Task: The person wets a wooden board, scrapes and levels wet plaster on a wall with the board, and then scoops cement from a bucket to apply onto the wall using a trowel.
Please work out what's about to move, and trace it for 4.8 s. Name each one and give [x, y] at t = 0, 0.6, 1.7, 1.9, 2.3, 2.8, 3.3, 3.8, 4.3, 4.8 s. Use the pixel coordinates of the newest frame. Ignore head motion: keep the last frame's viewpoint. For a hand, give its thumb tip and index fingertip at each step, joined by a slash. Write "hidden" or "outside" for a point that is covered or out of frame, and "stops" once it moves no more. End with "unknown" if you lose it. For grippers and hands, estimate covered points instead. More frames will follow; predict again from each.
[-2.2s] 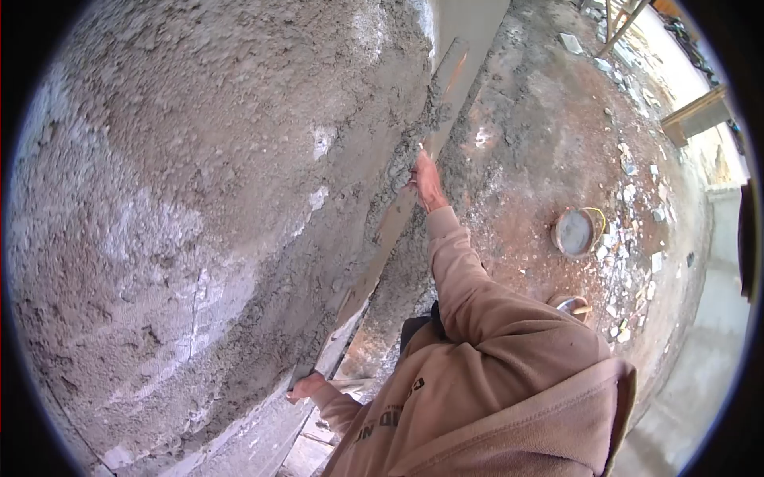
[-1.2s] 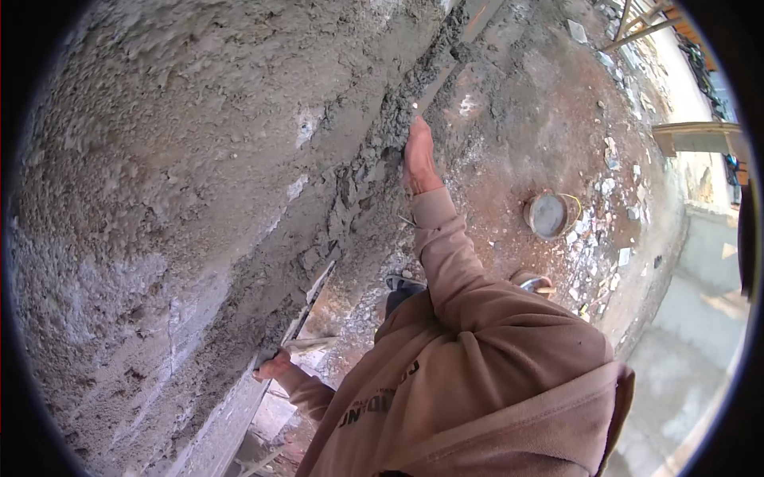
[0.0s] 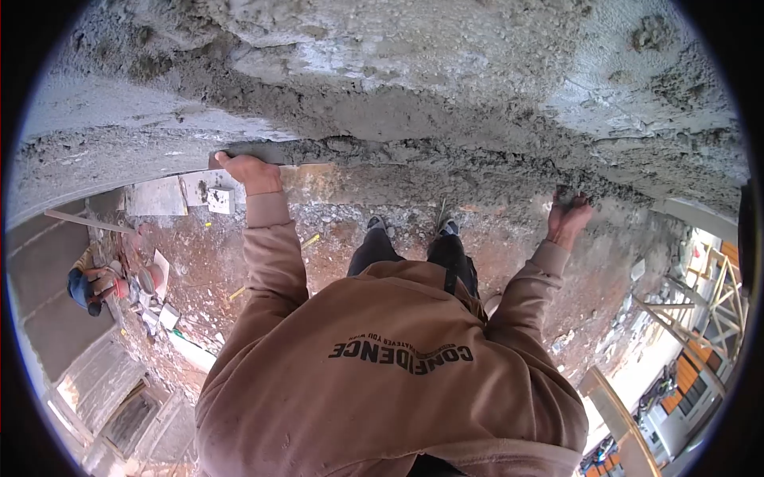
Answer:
long wooden screed board: [418, 160] [459, 159] [410, 127] [371, 169] [431, 196] [488, 200] [383, 220] [415, 158] [469, 142] [498, 79]
left hand: [218, 151]/[231, 125] [249, 127]/[263, 93] [149, 182]/[156, 162] [92, 245]/[96, 224] [561, 283]/[538, 267] [609, 281]/[612, 269] [345, 421]/[368, 373] [226, 167]/[240, 162] [236, 156]/[251, 153] [229, 150]/[249, 147]
right hand: [580, 198]/[580, 185] [644, 208]/[640, 191] [606, 212]/[597, 194] [547, 232]/[540, 216] [531, 220]/[518, 216] [531, 261]/[522, 257] [519, 238]/[498, 229] [520, 188]/[507, 181] [567, 190]/[554, 189] [644, 207]/[627, 206]

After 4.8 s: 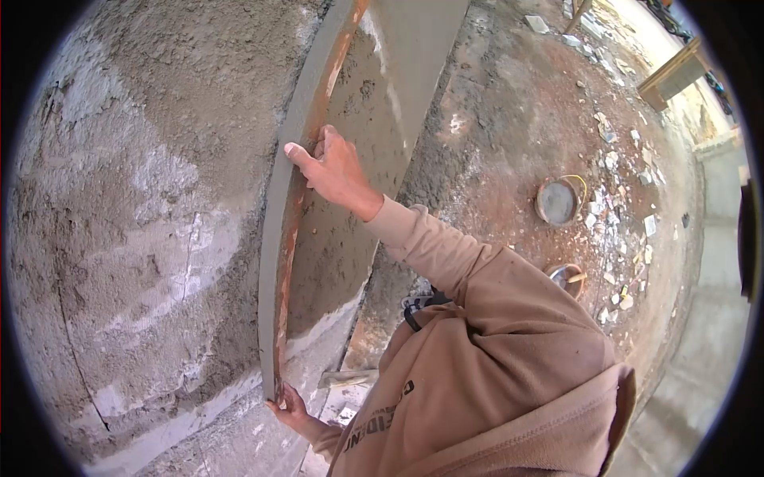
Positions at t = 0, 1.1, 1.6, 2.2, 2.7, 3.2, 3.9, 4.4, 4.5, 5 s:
long wooden screed board: [286, 191] [339, 455] outside [325, 423] [339, 426] stops
cement bucket with yellow handle: hidden hidden hidden [538, 339] [538, 339] [538, 339] [535, 332] [519, 306] [513, 299] [504, 289]
left hand: [264, 401]/[272, 389] outside outside [297, 461]/[282, 460] [394, 456]/[388, 453] [414, 462]/[402, 455] [462, 450]/[456, 447] [471, 451]/[462, 448] [471, 451]/[459, 448] [431, 435]/[426, 431]
right hand: [293, 150]/[317, 148] [391, 379]/[390, 387] [474, 345]/[469, 349] [539, 438]/[542, 433] [532, 430]/[534, 427] [543, 410]/[545, 407] [545, 340]/[542, 338] [540, 320]/[538, 319] [533, 315]/[533, 312] [511, 304]/[512, 298]

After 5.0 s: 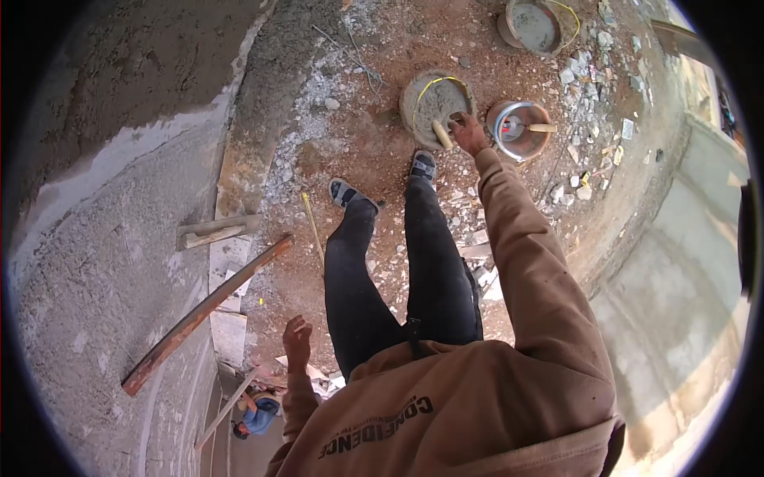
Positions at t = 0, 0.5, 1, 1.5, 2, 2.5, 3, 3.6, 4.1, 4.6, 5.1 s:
pointed trowel with wooden handle: [438, 129] [435, 124] [450, 121] [432, 124] [436, 126] [431, 135] [435, 113] [387, 8] [284, 83] [444, 123] [433, 131]
left hand: [309, 326]/[302, 318] [107, 218]/[96, 229] [94, 198]/[77, 218] [82, 200]/[71, 221] [93, 198]/[77, 212] [95, 194]/[81, 212] [110, 183]/[89, 201] [108, 178]/[88, 198] [108, 179]/[87, 198] [110, 181]/[90, 202] [115, 181]/[93, 203]
right hand: [448, 120]/[449, 113] [432, 132]/[446, 120] [451, 145]/[455, 138] [426, 134]/[430, 137] [433, 139]/[431, 141] [430, 144]/[427, 144] [432, 127]/[427, 120] [355, 1]/outside [285, 104]/[284, 90] [428, 135]/[431, 130] [434, 138]/[431, 134]

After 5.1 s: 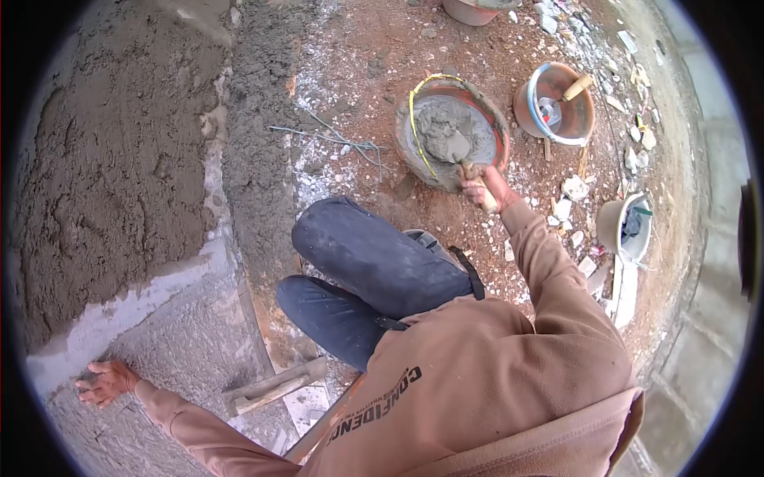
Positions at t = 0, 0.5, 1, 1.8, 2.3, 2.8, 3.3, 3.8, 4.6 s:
pointed trowel with wooden handle: [463, 165] [425, 42] [152, 74] [457, 161] [464, 97] outside [437, 149] [464, 158] hidden
left hand: [89, 362]/[76, 382] [90, 390]/[80, 409] [87, 383]/[76, 402] [93, 379]/[83, 401] [92, 396]/[83, 412] [93, 400]/[81, 411] [95, 389]/[82, 403] [97, 391]/[83, 404] [95, 410]/[84, 424]
right hand: [471, 174]/[464, 171] [423, 90]/[410, 64] [144, 104]/[153, 88] [455, 162]/[451, 163] [477, 129]/[454, 108] [126, 1]/outside [428, 199]/[429, 190] [474, 175]/[463, 171] unknown

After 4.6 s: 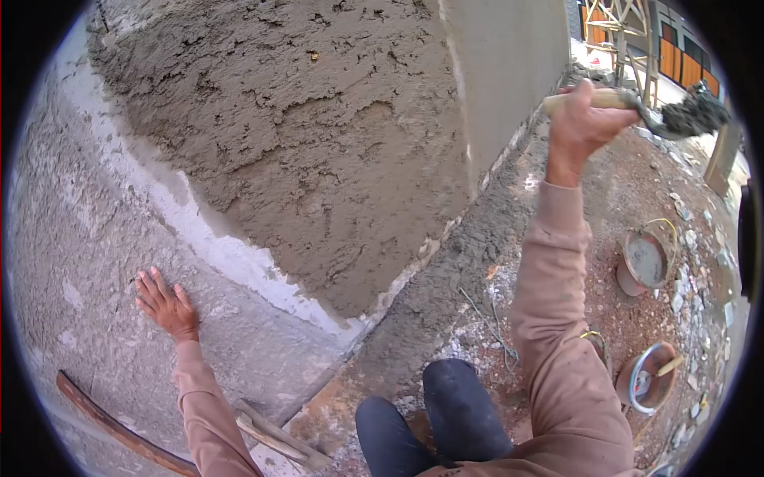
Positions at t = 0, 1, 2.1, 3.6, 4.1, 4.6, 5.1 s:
pointed trowel with wooden handle: [642, 113] [567, 391] [397, 172] [617, 347] [517, 218] [350, 384] [586, 391]
left hand: [175, 283]/[152, 268] [192, 297]/[161, 280] [162, 303]/[137, 294] [154, 316]/[126, 310] unknown
right hand: [585, 84]/[617, 88] [568, 399]/[564, 396] [367, 191]/[380, 183] [603, 371]/[605, 349] [436, 193]/[483, 190] [348, 412]/[346, 392] [581, 395]/[580, 399]

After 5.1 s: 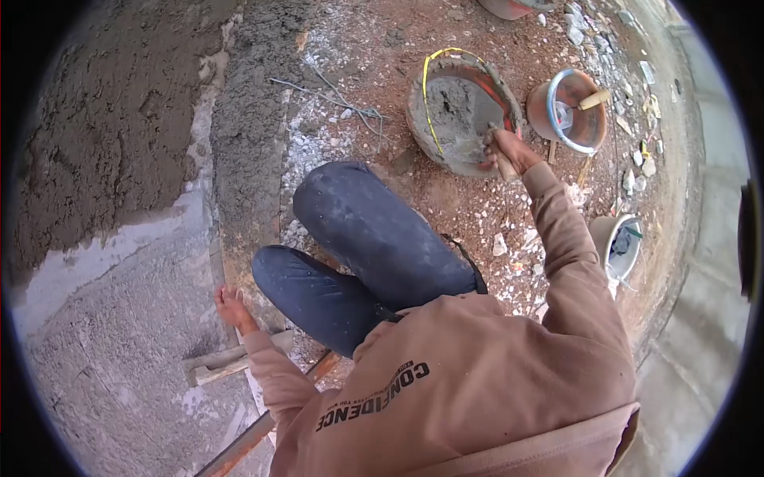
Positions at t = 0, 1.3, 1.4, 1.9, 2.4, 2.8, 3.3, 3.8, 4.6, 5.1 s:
pointed trowel with wooden handle: [492, 131] [29, 184] hidden [503, 141] [481, 139] hidden hidden [509, 161] [505, 116] [323, 44]
left hand: [223, 288]/[219, 283] outside outside outside outside/[327, 475] outside outside outside outside/[300, 470] [213, 475]/[215, 466]
right hand: [487, 138]/[488, 144] [28, 228]/[27, 202] [48, 335]/[39, 314] [495, 170]/[504, 174] [485, 158]/[484, 159] unknown

